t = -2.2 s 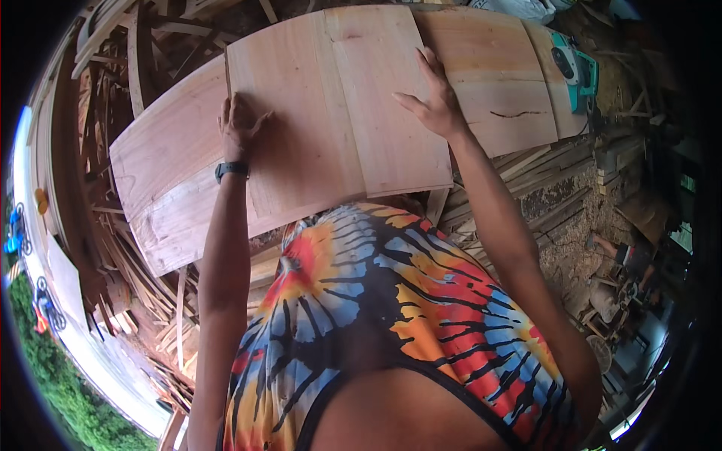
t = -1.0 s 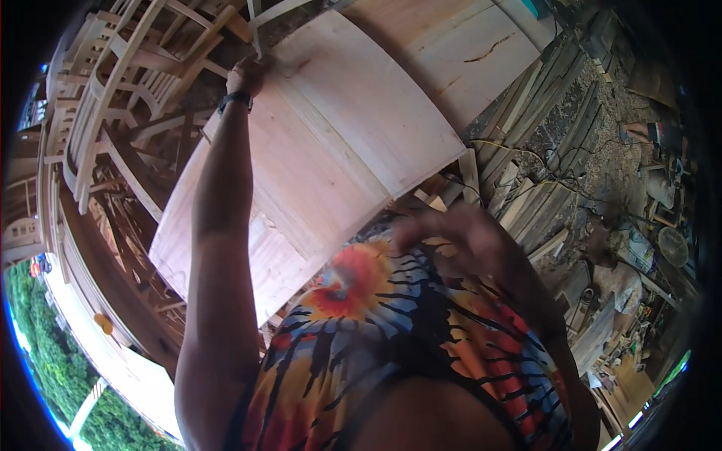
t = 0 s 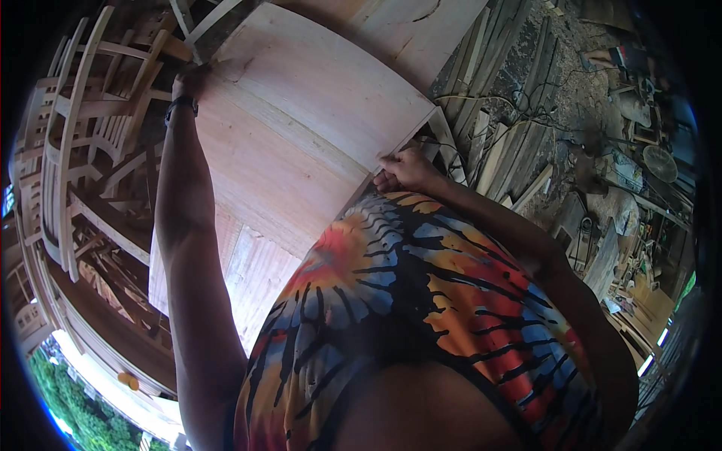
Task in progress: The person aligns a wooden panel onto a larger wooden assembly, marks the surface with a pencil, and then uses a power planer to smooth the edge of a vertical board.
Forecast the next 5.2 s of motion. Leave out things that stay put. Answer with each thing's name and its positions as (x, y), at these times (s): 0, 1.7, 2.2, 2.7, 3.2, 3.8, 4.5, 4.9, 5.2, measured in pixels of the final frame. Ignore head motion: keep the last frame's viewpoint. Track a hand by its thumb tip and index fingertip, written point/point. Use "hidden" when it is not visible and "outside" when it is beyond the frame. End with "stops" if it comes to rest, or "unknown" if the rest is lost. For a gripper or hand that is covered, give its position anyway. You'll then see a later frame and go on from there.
joined pale wooden panel: (302, 124) (304, 121) (278, 131) stops
left hand: (213, 62)/(205, 65) (211, 76)/(201, 62) (375, 146)/(375, 115) (174, 256)/(159, 274) (334, 307)/(334, 325) (274, 370)/(277, 371) (206, 410)/(201, 395) (198, 402)/(194, 395) (198, 406)/(194, 403)
right hand: (380, 158)/(377, 163) (380, 168)/(386, 173) (353, 78)/(354, 69) (370, 49)/(368, 36) (295, 124)/(270, 100) (277, 103)/(265, 85) (413, 104)/(434, 87) (430, 124)/(450, 117) (418, 99)/(442, 82)

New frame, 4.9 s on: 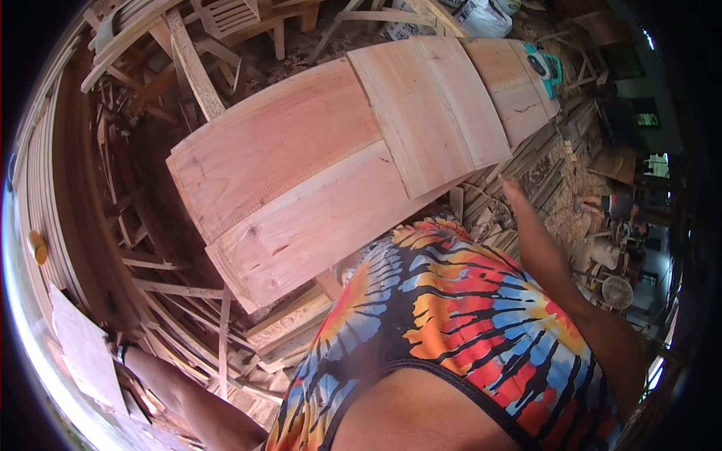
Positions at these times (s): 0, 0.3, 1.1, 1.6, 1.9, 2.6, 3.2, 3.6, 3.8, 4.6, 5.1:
thin square plywood sheet: (86, 350) (71, 351) (437, 69) (474, 60) (453, 41) (460, 76) (438, 111) (440, 106) (421, 113) (496, 109) (496, 106)
left hand: (99, 332)/(98, 320) (100, 333)/(97, 326) (420, 188)/(421, 182) (471, 160)/(471, 159) (443, 116)/(433, 102) (443, 126)/(439, 126) (466, 177)/(468, 183) (467, 175)/(471, 183) (426, 172)/(418, 171) (370, 163)/(353, 165) (373, 169)/(356, 172)
right hand: (500, 174)/(507, 179) (506, 152)/(517, 153) (505, 100)/(495, 97) (500, 105)/(489, 101) (503, 106)/(489, 93) (518, 60)/(511, 57) (438, 53)/(425, 41) (432, 49)/(423, 33) (467, 71)/(465, 57) (500, 150)/(493, 144) (497, 155)/(492, 145)

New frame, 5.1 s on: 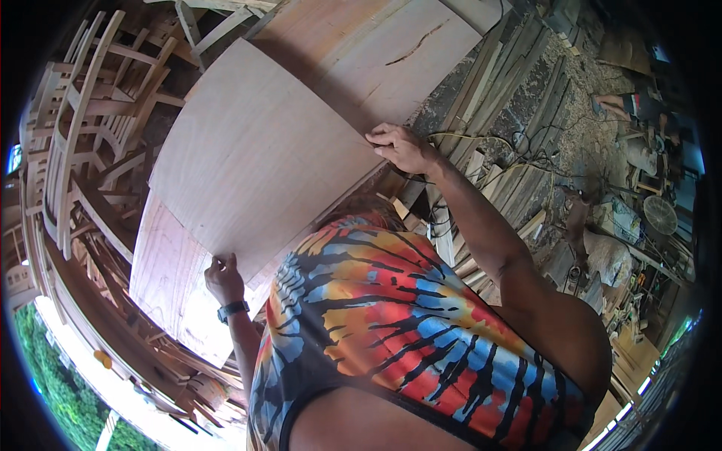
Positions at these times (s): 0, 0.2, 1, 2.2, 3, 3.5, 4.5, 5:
left hand: (233, 254)/(225, 260) (238, 255)/(229, 261) (241, 255)/(220, 256) (253, 256)/(228, 253) (268, 269)/(235, 268) stops
right hand: (379, 150)/(369, 137) (380, 151)/(371, 137) (387, 149)/(385, 141) (397, 156)/(391, 138) (392, 164)/(388, 145) (390, 164)/(383, 147) (394, 158)/(389, 142) (393, 155)/(387, 140)

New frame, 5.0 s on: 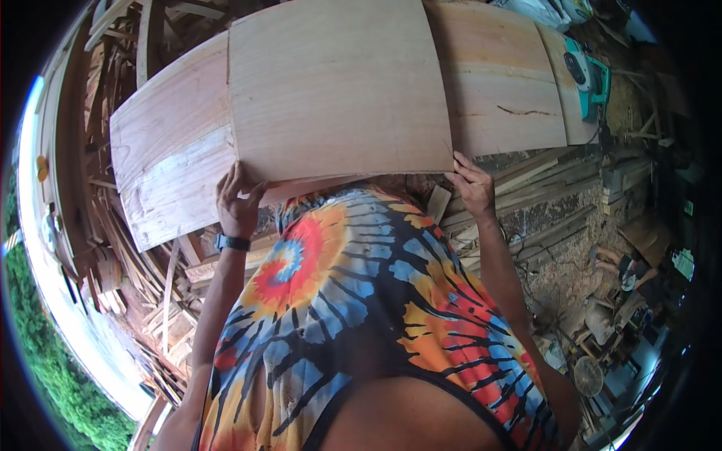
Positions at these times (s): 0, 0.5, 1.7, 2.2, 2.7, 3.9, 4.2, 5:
thin square plywood sheet: (338, 90) (333, 83) (359, 78) (369, 88) (388, 76) (374, 95) (367, 96) (349, 80)
left hand: (264, 186)/(238, 163) (262, 184)/(245, 164) (325, 48)/(324, 26) (348, 36)/(345, 17) (349, 35)/(349, 21) (341, 41)/(346, 27) (340, 42)/(345, 27) (346, 43)/(342, 19)
right hand: (451, 175)/(455, 160) (457, 178)/(457, 162) (459, 177)/(472, 137) (465, 184)/(475, 148) (466, 186)/(479, 153) (433, 193)/(481, 160) (430, 189)/(479, 160) (421, 177)/(471, 142)

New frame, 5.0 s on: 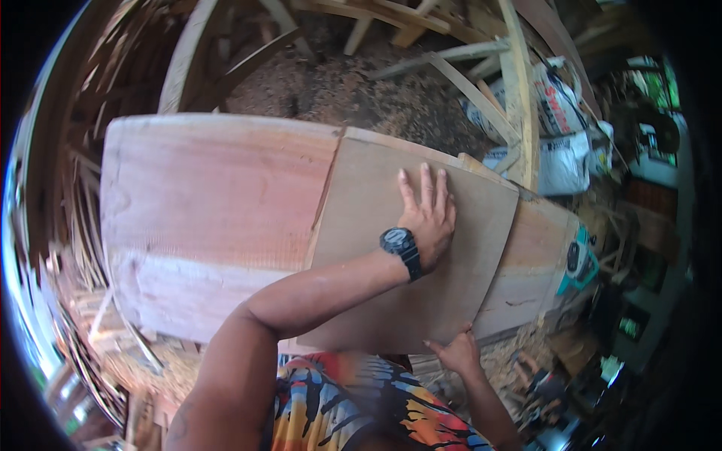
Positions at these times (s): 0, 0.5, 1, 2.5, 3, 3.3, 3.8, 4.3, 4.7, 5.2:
thin square plywood sheet: (408, 242) (387, 261) (403, 267) (401, 242) (408, 242) (409, 240) (408, 260) (399, 254) stops
left hand: (438, 229)/(446, 194) (468, 236)/(449, 198) (449, 230)/(441, 197) (329, 216)/(261, 194) (333, 222)/(269, 192) (334, 220)/(272, 192) (384, 267)/(364, 239) (391, 334)/(386, 316) (178, 275)/(159, 263) (146, 242)/(116, 237)
right hand: (427, 345)/(470, 322) (439, 337)/(467, 329) (440, 342)/(458, 334) (458, 316)/(475, 281) (455, 319)/(474, 280) (455, 318)/(474, 279) (461, 297)/(476, 268) (429, 290)/(446, 264) (351, 294)/(374, 263) (328, 296)/(332, 265)

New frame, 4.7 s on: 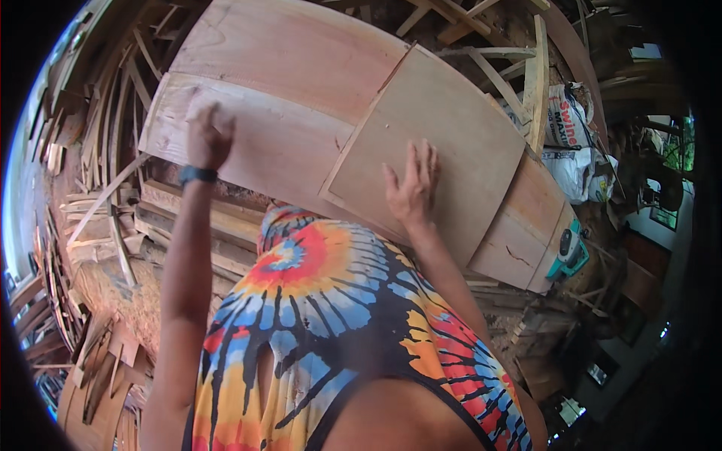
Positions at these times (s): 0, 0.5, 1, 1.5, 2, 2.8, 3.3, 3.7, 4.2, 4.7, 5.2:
left hand: (230, 118)/(218, 103) (208, 89)/(178, 81) (212, 89)/(181, 80) (224, 90)/(197, 81) (220, 88)/(191, 82) unknown
right hand: (389, 167)/(415, 144) (367, 168)/(380, 137) (370, 169)/(385, 138) (378, 169)/(392, 144) (368, 159)/(385, 130) (354, 144)/(367, 114) (352, 142)/(365, 114) (366, 152)/(380, 126) (370, 165)/(383, 135) (366, 169)/(380, 137) (372, 169)/(387, 141)

